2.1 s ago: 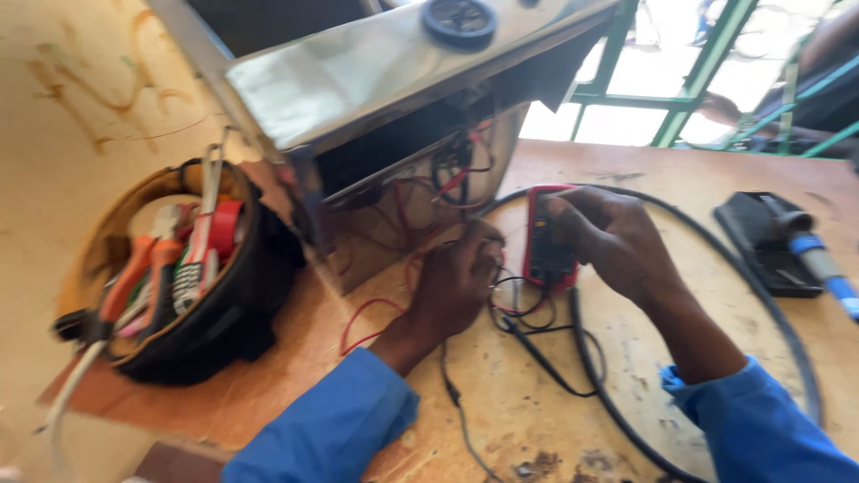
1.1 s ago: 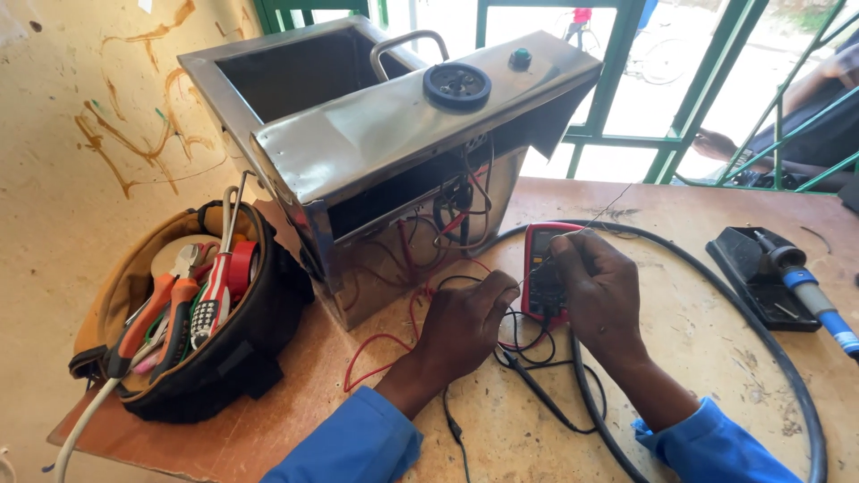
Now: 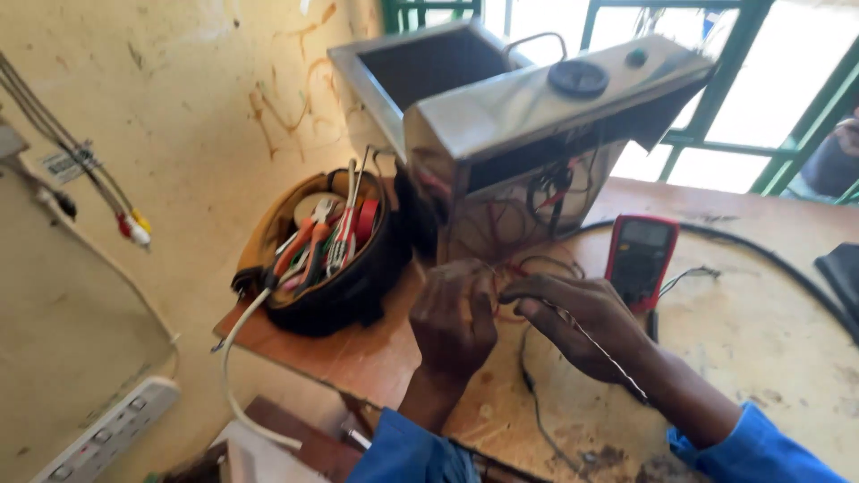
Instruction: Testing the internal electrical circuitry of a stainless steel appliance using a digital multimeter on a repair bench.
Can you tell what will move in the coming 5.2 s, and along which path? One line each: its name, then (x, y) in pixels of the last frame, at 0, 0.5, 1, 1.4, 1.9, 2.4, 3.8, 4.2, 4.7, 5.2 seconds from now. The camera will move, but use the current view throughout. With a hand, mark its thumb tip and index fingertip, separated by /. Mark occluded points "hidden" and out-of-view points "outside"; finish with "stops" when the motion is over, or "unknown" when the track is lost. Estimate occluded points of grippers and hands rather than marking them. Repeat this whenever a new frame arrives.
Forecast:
thin silver solder wire: (601, 352) (373, 314) (366, 295) (372, 297) (666, 277) (704, 298) (636, 282) (638, 289) (643, 279) (615, 242)
left hand: (482, 277)/(484, 276) (359, 270)/(328, 231) (340, 248)/(302, 218) (343, 254)/(314, 227) (594, 274)/(596, 247) (628, 284)/(623, 256) (647, 299)/(631, 249) (647, 294)/(624, 244) (628, 282)/(625, 289) (575, 243)/(576, 229)
right hand: (523, 301)/(502, 297) (358, 268)/(352, 249) (338, 250)/(330, 228) (350, 248)/(342, 240) (606, 249)/(600, 282) (677, 245)/(678, 282) (680, 279)/(690, 295) (666, 277)/(685, 288) (652, 279)/(664, 287) (646, 265)/(639, 269)

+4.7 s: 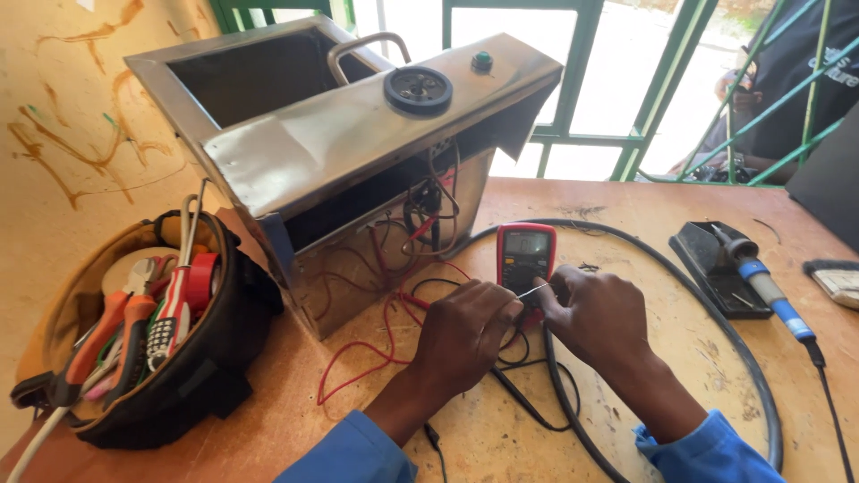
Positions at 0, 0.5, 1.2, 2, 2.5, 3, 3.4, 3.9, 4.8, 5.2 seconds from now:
red multimeter probe: (415, 302) (428, 307) (446, 313) (469, 264) (484, 226) (523, 208) (560, 225) (501, 261) (412, 303) (436, 328)
black multimeter probe: (517, 394) (517, 394) (511, 383) (519, 287) (546, 233) (581, 205) (597, 218) (543, 237) (499, 258) (574, 198)
thin silver solder wire: (532, 290) (499, 256) hidden hidden hidden (573, 306) (573, 306) (573, 306) hidden hidden
left hand: (516, 302)/(515, 307) (459, 264)/(458, 247) (457, 314)/(456, 304) (471, 275)/(471, 268) (427, 247)/(446, 267) (442, 273)/(445, 266) (425, 272)/(429, 273) (437, 277)/(441, 275) (448, 272)/(444, 267) (462, 307)/(456, 289)
right hand: (540, 286)/(553, 291) (532, 276)/(527, 278) (495, 376)/(505, 367) (482, 243)/(476, 272) (514, 192)/(506, 222) (569, 174)/(567, 199) (583, 176)/(582, 204) (521, 218)/(515, 245) (482, 228)/(465, 252) (550, 176)/(526, 183)

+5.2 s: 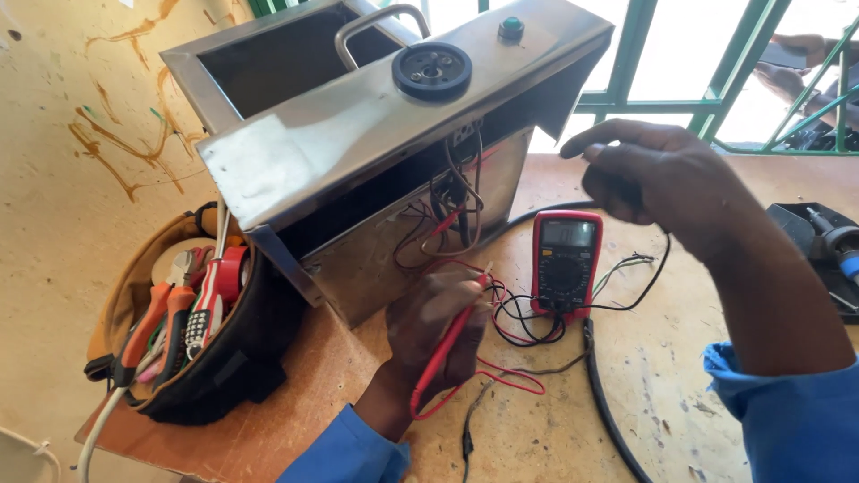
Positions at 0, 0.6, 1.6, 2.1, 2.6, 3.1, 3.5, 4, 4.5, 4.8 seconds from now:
red multimeter probe: (451, 335) (474, 289) (492, 274) (487, 292) (500, 269) (491, 286) (415, 313) (424, 227) (434, 186) (444, 197)
black multimeter probe: (617, 188) (584, 219) (565, 227) (553, 231) (574, 219) (555, 228) (550, 216) (516, 130) stops
left hand: (482, 311)/(476, 292) (499, 262)/(501, 243) (528, 252)/(528, 219) (523, 256)/(525, 225) (526, 266)/(528, 229) (520, 284)/(526, 239) (435, 318)/(424, 275) (443, 205)/(441, 171) (473, 161)/(476, 147) (470, 174)/(473, 161)
right hand: (593, 158)/(564, 167) (555, 202)/(537, 224) (522, 203)/(525, 243) (512, 206)/(522, 255) (527, 190)/(532, 236) (514, 192)/(521, 253) (527, 188)/(512, 216) (470, 123)/(485, 119) (486, 118)/(493, 108) (491, 118)/(488, 102)

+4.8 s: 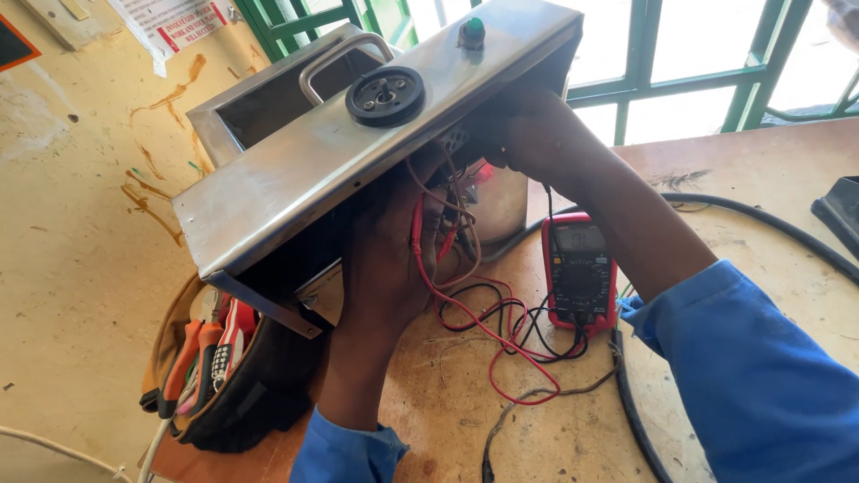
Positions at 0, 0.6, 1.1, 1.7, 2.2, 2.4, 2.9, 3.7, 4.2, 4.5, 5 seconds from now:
red multimeter probe: (417, 221) (418, 241) (434, 248) (447, 244) (451, 234) (451, 231) (465, 224) (481, 198) stops
black multimeter probe: (501, 142) (509, 136) (528, 142) (518, 138) (512, 138) (504, 132) (514, 133) (503, 133) stops
left hand: (438, 196)/(445, 181) (444, 201)/(448, 182) (449, 216)/(454, 167) (462, 211)/(458, 171) (447, 201)/(448, 159) (431, 212)/(447, 155) (432, 200)/(443, 147) (468, 181)/(467, 168) (466, 172)/(464, 162) (468, 183)/(470, 168) (473, 184)/(467, 165)
right hand: (465, 134)/(466, 117) (469, 142)/(447, 121) (511, 147)/(499, 164) (501, 140)/(467, 152) (488, 130)/(468, 141) (486, 127)/(468, 132) (491, 123)/(465, 138) (501, 119)/(466, 130) stops

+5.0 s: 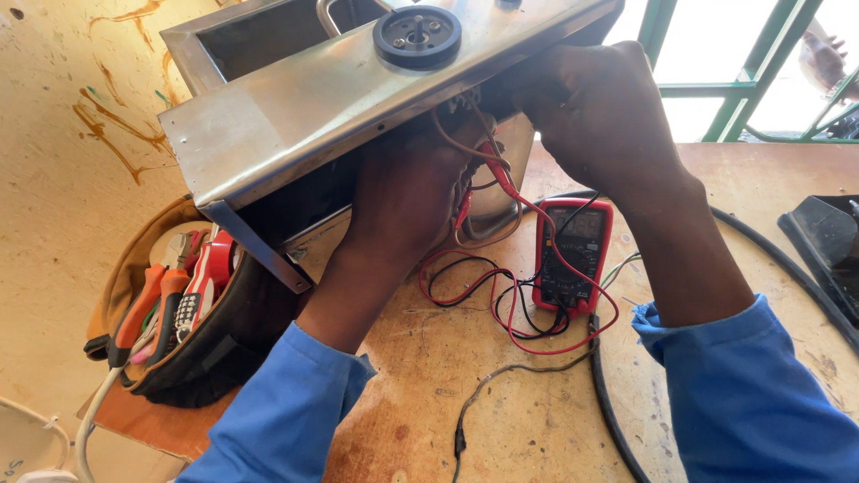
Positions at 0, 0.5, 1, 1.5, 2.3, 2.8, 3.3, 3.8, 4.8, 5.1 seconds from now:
red multimeter probe: (495, 166) (496, 167) (495, 167) (496, 170) (498, 171) (494, 169) (493, 169) (478, 165) stops
left hand: (489, 150)/(484, 129) (478, 154)/(490, 130) (486, 152)/(492, 132) (481, 155)/(493, 134) (475, 157)/(493, 134) (478, 155)/(491, 136) (469, 154)/(494, 134) (463, 147)/(477, 122) stops
right hand: (532, 86)/(491, 92) (529, 83)/(490, 92) (527, 81)/(489, 98) (527, 82)/(490, 96) (527, 84)/(489, 95) (524, 79)/(488, 95) (527, 80)/(491, 94) (525, 77)/(488, 95) (522, 75)/(487, 93) (519, 69)/(487, 95)

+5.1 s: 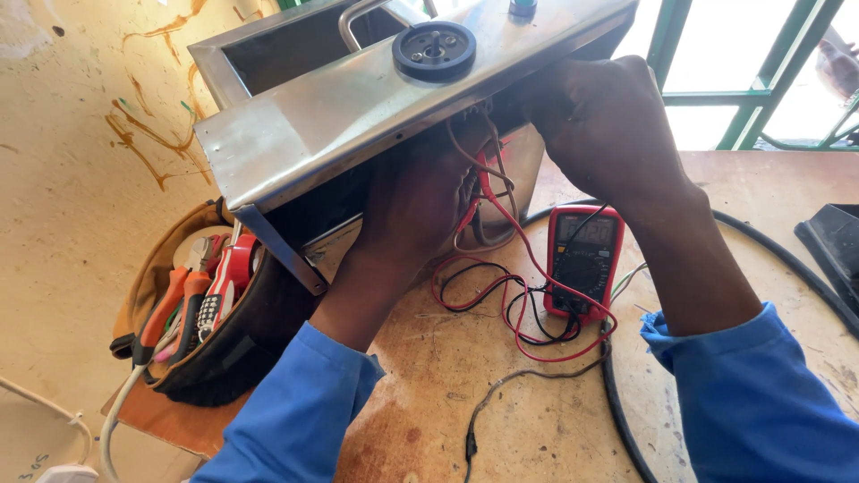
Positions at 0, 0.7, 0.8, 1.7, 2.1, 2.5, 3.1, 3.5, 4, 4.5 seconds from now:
red multimeter probe: (483, 176) (482, 176) (482, 176) (481, 154) (479, 153) (482, 153) (449, 193) (433, 271) (508, 249) (618, 191)
black multimeter probe: (550, 107) (550, 109) (547, 110) hidden hidden hidden (555, 101) (595, 118) (588, 124) (581, 85)
steel fryer control head with dial: (416, 95) (412, 98) (412, 99) (376, 112) (344, 125) (360, 116) (420, 84) (413, 93) stops
left hand: (470, 162)/(490, 144) (478, 159)/(492, 147) (478, 161)/(492, 142) (463, 138)/(477, 150) (458, 144)/(470, 143) (455, 148)/(469, 139) (458, 163)/(471, 150) (460, 263)/(461, 237) (519, 229)/(512, 214) (457, 118)/(461, 124)
right hand: (529, 83)/(498, 107) (534, 81)/(495, 108) (531, 79)/(494, 111) (528, 125)/(512, 147) (553, 124)/(551, 144) (560, 95)/(563, 118) (537, 99)/(527, 98) (572, 131)/(562, 126) (532, 156)/(525, 179) (511, 104)/(499, 122)

